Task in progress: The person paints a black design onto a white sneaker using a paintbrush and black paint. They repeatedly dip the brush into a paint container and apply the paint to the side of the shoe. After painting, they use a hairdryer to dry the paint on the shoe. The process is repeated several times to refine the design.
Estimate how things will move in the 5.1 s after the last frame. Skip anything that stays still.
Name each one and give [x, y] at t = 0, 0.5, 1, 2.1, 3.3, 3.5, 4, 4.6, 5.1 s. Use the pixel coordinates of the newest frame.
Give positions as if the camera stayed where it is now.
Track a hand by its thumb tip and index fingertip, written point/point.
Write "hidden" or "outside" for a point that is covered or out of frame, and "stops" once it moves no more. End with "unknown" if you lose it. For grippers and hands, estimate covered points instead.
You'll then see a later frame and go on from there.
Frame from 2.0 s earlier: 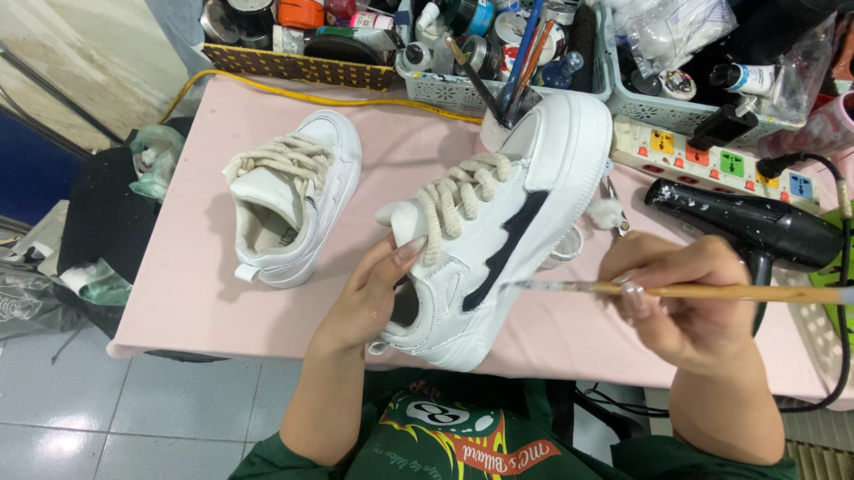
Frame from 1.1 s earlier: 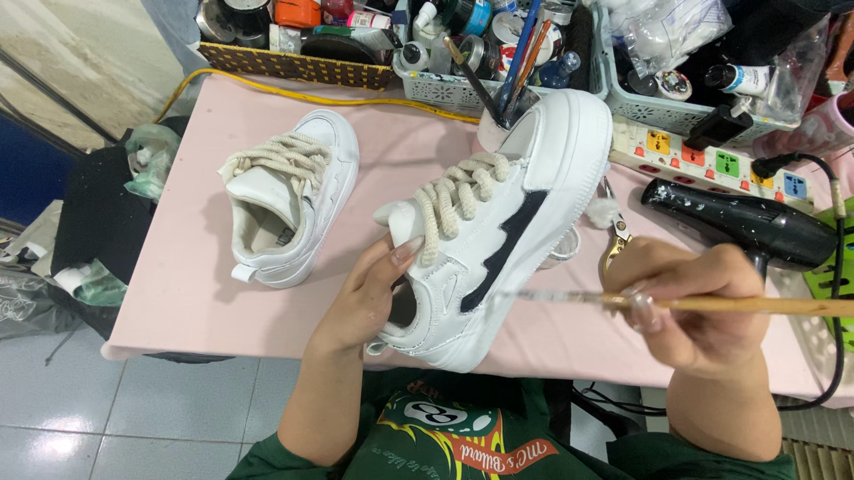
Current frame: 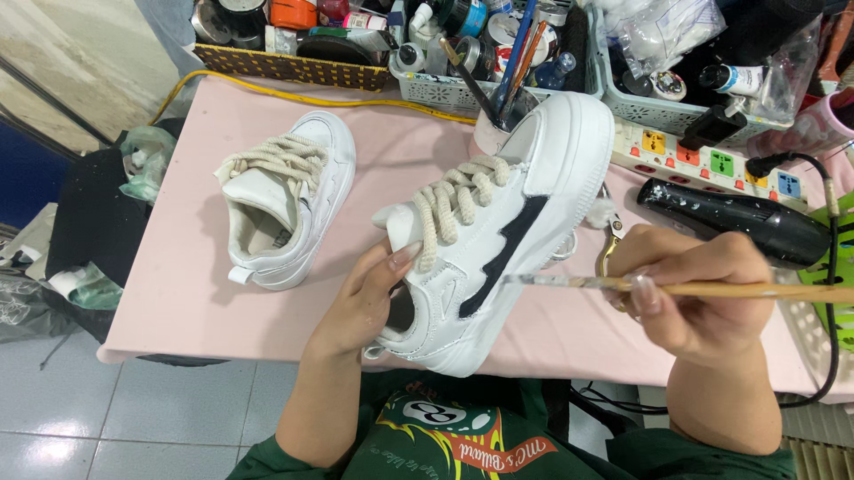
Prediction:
white sneaker with black design: [495, 233] [494, 234] [486, 227] [465, 216] [464, 217] [462, 220] [469, 221] [459, 220] [460, 213]
long wooden paintbrush with blue end: [707, 289] [730, 291] [697, 350] [693, 313] [679, 276] [661, 335] [661, 278] [718, 254] [705, 208]
left hand: [405, 252]/[433, 240] [404, 252]/[433, 237] [399, 241]/[428, 224] [388, 228]/[416, 216] [389, 221]/[417, 207] [389, 220]/[416, 207] [405, 230]/[430, 224] [408, 253]/[424, 233] [418, 269]/[432, 252]
right hand: [641, 284]/[667, 268] [671, 270]/[690, 258] [593, 340]/[613, 325] [601, 270]/[627, 261] [610, 226]/[630, 217] [575, 286]/[603, 281] [599, 228]/[598, 222] [636, 233]/[663, 227] [645, 193]/[664, 202]

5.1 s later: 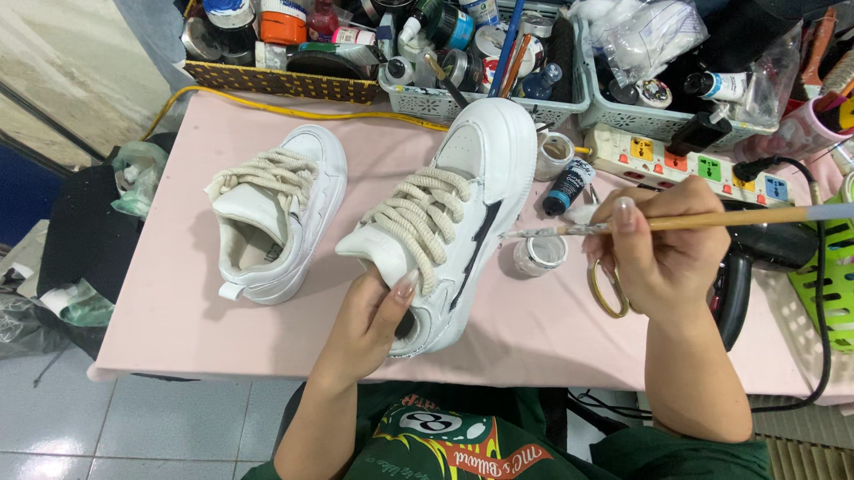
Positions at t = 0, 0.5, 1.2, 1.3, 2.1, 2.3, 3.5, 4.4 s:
long wooden paintbrush with blue end: [687, 221] [684, 228] [696, 212] [690, 210] [691, 192] [689, 192] [619, 380] [756, 301]
left hand: [405, 283]/[419, 265] [408, 287]/[422, 267] [410, 289]/[424, 271] [412, 288]/[425, 272] [418, 291]/[429, 276] [420, 290]/[431, 277] [383, 266]/[404, 251] [381, 237]/[408, 228]
right hand: [628, 206]/[647, 215] [614, 209]/[637, 220] [646, 189]/[663, 208] [622, 192]/[646, 208] [634, 170]/[651, 196] [630, 167]/[652, 190] [546, 292]/[578, 310] [702, 265]/[700, 263]

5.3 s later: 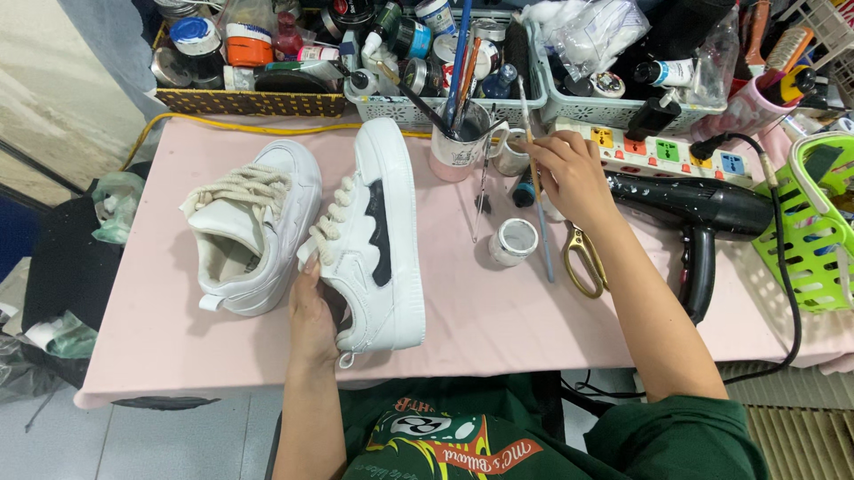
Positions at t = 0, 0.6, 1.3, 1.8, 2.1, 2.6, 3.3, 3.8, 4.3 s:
white sneaker with black design: [372, 240] [390, 239] [436, 239] [428, 231] [427, 226] [422, 223] [426, 222] stops
black hair dryer: [698, 205] [698, 205] [764, 231] [707, 264] [702, 256] [711, 218] [709, 171] [701, 155] [710, 168]
left hand: [312, 265]/[337, 238] [330, 259]/[352, 232] [379, 246]/[402, 236] [376, 238]/[400, 225] [377, 229]/[398, 215] [371, 223]/[393, 213] [373, 220]/[396, 214] stops
right hand: [541, 171]/[524, 144] [671, 224]/[724, 221] [725, 304]/[775, 264] [684, 288]/[716, 268] [690, 277]/[723, 250] [699, 263]/[749, 226] [708, 225]/[781, 188] [702, 206]/[747, 163] [711, 214]/[773, 175]

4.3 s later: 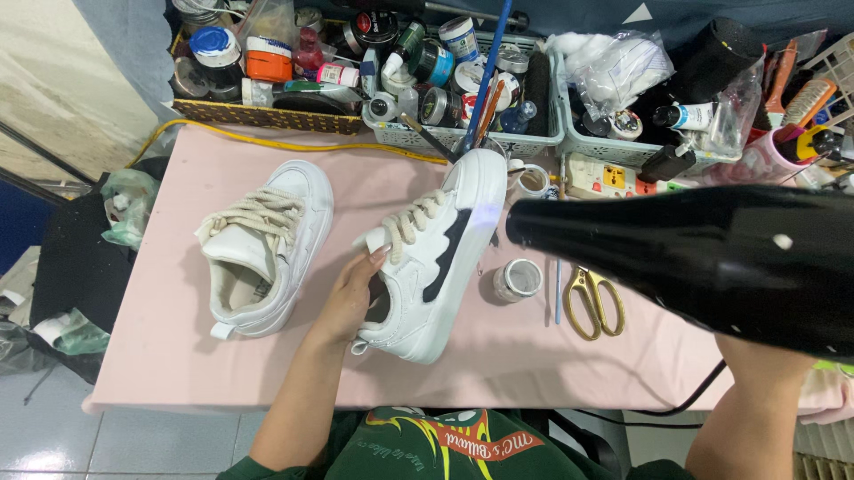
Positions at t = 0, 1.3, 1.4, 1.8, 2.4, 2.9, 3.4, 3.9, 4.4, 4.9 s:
white sneaker with black design: [432, 257] [434, 242] [435, 239] [434, 238] [442, 244] [433, 240] [438, 245] stops
black hair dryer: [721, 264] [708, 297] [713, 282] [708, 286] [716, 263] [703, 291] [720, 256] [708, 246] [694, 269] [706, 269]
left hand: [380, 254]/[399, 248] [386, 259]/[401, 243] [388, 259]/[405, 244] [383, 259]/[398, 243] [392, 258]/[408, 243] [378, 241]/[402, 238] [382, 244]/[409, 241] stops
right hand: [714, 280]/[778, 252] [725, 271]/[794, 240] [708, 286]/[771, 256] [711, 287]/[773, 257] [717, 291]/[773, 262] [682, 290]/[747, 262] [708, 286]/[796, 274] [707, 266]/[776, 243] [680, 292]/[726, 266] [677, 302]/[721, 281]

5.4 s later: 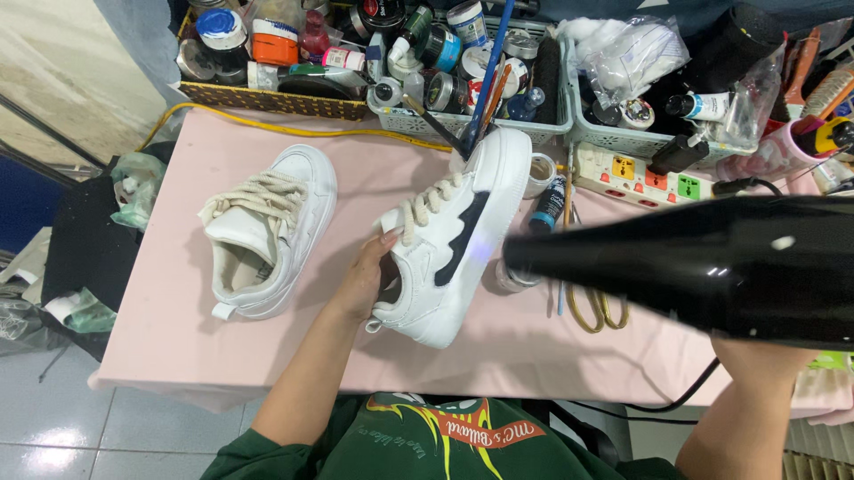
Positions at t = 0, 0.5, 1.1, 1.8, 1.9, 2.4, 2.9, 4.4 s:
white sneaker with black design: [450, 239] [456, 243] [454, 240] [465, 245] [468, 249] [439, 259] [416, 264] [391, 249]
black hair dryer: [721, 267] [720, 287] [735, 286] [761, 221] [752, 237] [716, 259] [724, 255] [724, 255]
thin grey paintbrush: hidden hidden hidden hidden hidden hidden [504, 195] [628, 231]
left hand: [390, 235]/[418, 231] [392, 242]/[418, 233] [399, 242]/[425, 238] [417, 253]/[436, 246] [419, 260]/[437, 250] [400, 290]/[408, 270] [379, 300]/[388, 277] [380, 280]/[384, 262]
right hand: [698, 280]/[748, 262] [710, 304]/[769, 277] [721, 297]/[771, 285] [727, 284]/[755, 288] [713, 293]/[734, 303] [700, 303]/[739, 306] [526, 219]/[534, 214] [582, 250]/[586, 231]

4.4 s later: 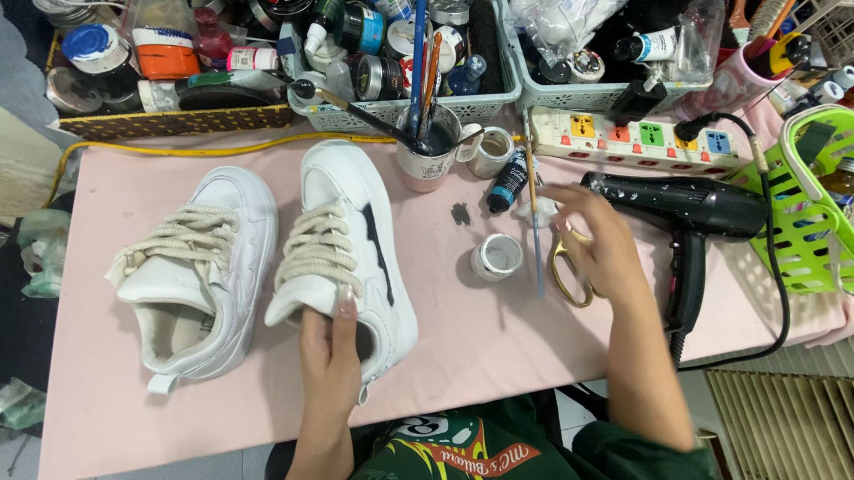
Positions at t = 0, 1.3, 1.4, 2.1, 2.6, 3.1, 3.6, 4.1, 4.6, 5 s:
white sneaker with black design: [350, 264] [340, 268] [340, 268] [340, 268] [340, 268] [340, 268] [340, 268] [337, 256] [338, 271] [390, 257]
black paint tube with blue cap: [508, 181] [510, 282] [492, 286] [471, 272] [471, 265] [470, 247] [503, 194] [485, 196] stops
thin grey paintbrush: [595, 200] [522, 176] [601, 226] [657, 353] [632, 367] [659, 265] [678, 264] [670, 268] [657, 273] [633, 312]
left hand: [345, 299]/[348, 278] [545, 315]/[493, 237] [529, 297]/[493, 245] [477, 284]/[483, 249] [477, 277]/[492, 245] [466, 267]/[462, 213] [505, 218]/[480, 157] [373, 270]/[355, 284] [326, 278]/[336, 285] [351, 330]/[362, 307]
right hand: [552, 227]/[553, 206] [558, 299]/[571, 281] [598, 295]/[585, 290] [734, 392]/[713, 365] [573, 342]/[591, 331] [681, 240]/[666, 255] [705, 253]/[692, 258] [700, 265]/[673, 271] [679, 270]/[659, 283] [650, 310]/[658, 309]

